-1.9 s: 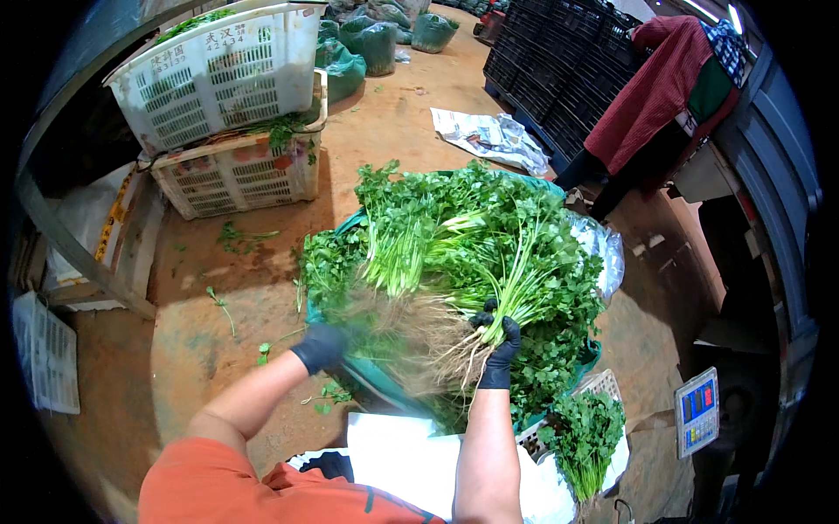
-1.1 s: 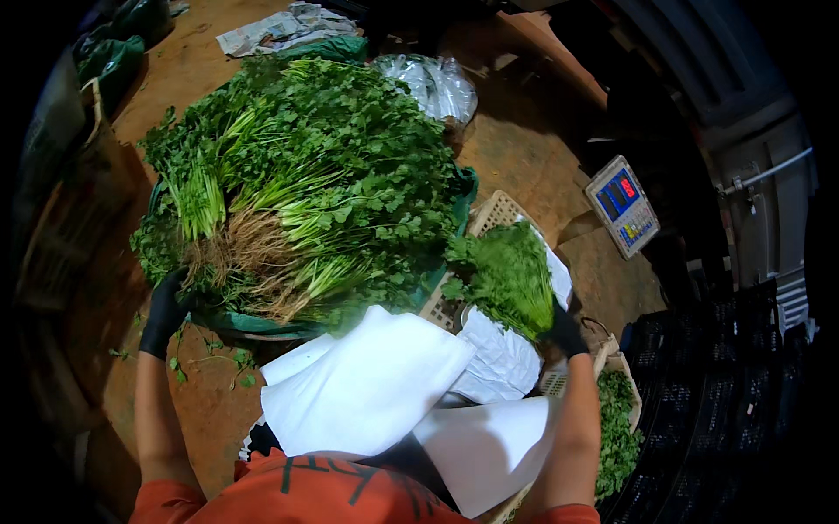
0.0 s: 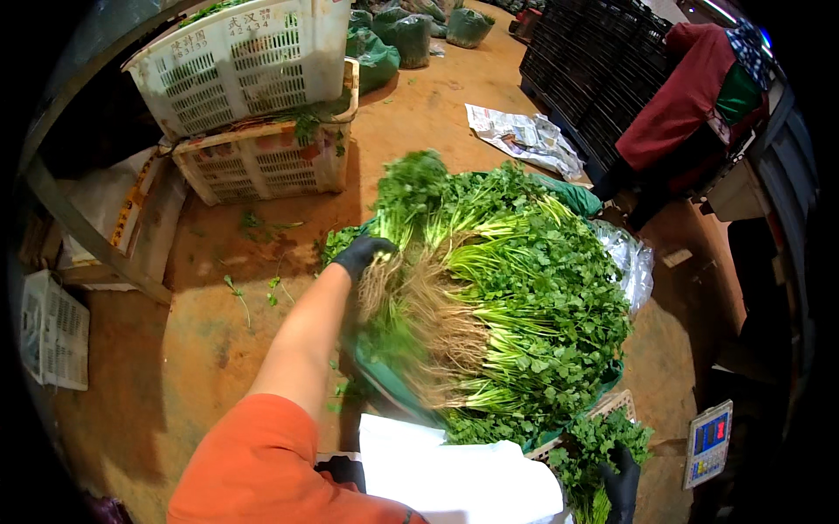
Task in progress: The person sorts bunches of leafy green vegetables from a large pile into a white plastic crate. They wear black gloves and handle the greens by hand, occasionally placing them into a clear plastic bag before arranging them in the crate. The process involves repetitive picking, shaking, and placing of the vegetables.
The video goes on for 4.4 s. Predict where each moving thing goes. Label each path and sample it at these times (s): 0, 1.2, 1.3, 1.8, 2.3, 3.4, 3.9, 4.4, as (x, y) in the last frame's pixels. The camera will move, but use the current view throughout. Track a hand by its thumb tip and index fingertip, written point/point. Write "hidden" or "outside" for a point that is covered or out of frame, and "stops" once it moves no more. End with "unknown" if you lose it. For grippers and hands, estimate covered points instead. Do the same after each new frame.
bunch of cilantro with roots: (400, 223) (428, 299) (439, 292) (445, 305) (440, 310) (441, 301) (435, 314) (436, 299)
left hand: (394, 245)/(395, 246) (398, 334)/(400, 336) (407, 333)/(416, 332) (428, 337)/(441, 334) (425, 366)/(434, 348) (437, 336)/(450, 339) (420, 358)/(431, 340) (421, 328)/(433, 335)
right hand: (603, 468)/(619, 447) (425, 331)/(449, 313) (435, 327)/(467, 307) (480, 337)/(480, 331) (463, 325)/(482, 319) (446, 333)/(449, 336) (277, 358)/(275, 312) (450, 356)/(453, 353)

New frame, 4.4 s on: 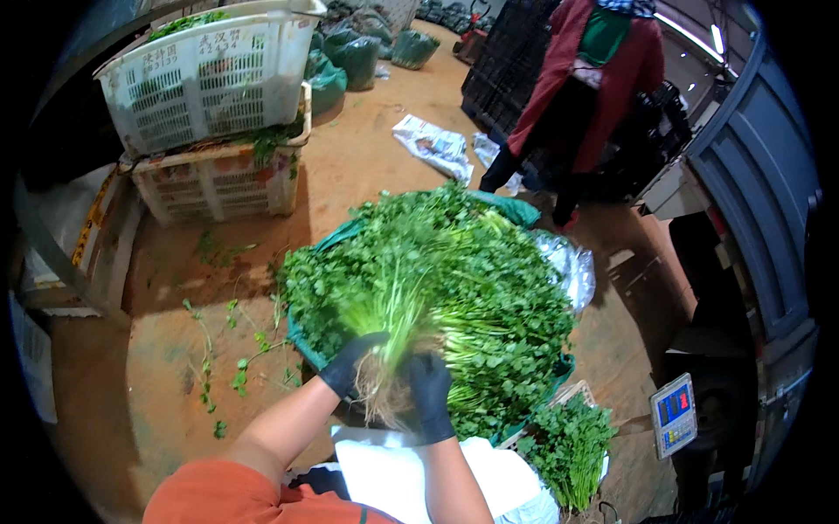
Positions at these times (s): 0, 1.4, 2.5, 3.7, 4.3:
bunch of cilantro with roots: (393, 308) (474, 346) (476, 353) (569, 451) (573, 463)
left hand: (382, 336)/(393, 342) (443, 372)/(446, 341) (409, 375)/(409, 367) (303, 329)/(309, 315) (345, 294)/(344, 285)
right hand: (411, 359)/(413, 357) (458, 366)/(449, 338) (459, 365)/(455, 334) (561, 495)/(598, 470) (590, 487)/(609, 467)

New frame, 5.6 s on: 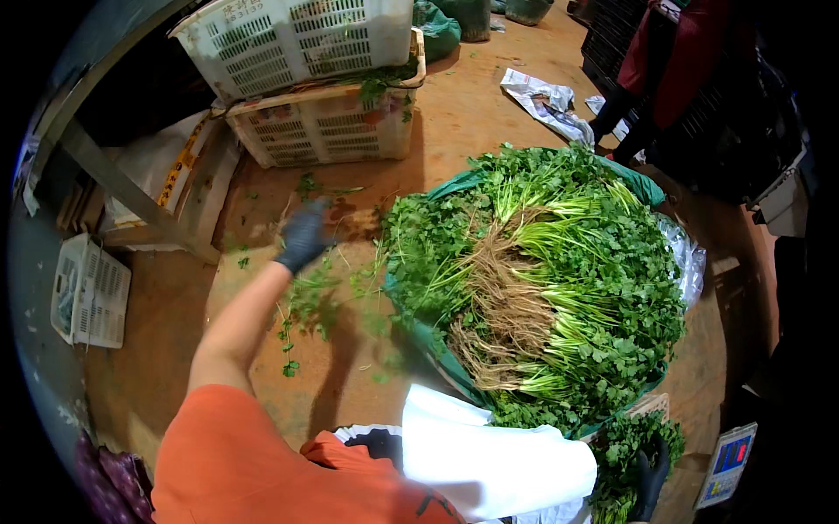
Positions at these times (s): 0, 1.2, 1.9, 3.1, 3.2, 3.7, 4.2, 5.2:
small cilantro sprig bunch: (439, 278) (303, 239) (262, 290) stops
bunch of cilantro with roots: (509, 194) (509, 194) (500, 180) (560, 295) (562, 303) (574, 322) (578, 332) (593, 328)
left hand: (335, 239)/(322, 206) (263, 260)/(264, 246) (478, 206)/(479, 208) (526, 307)/(530, 286) (538, 315)/(536, 278) (490, 310)/(496, 303) (343, 270)/(349, 263) (532, 249)/(523, 235)
right hand: (642, 456)/(660, 435) (623, 431)/(638, 405) (626, 446)/(643, 421) (508, 331)/(514, 309) (509, 326)/(517, 306) (538, 318)/(542, 309) (565, 324)/(571, 310) (565, 326)/(575, 314)

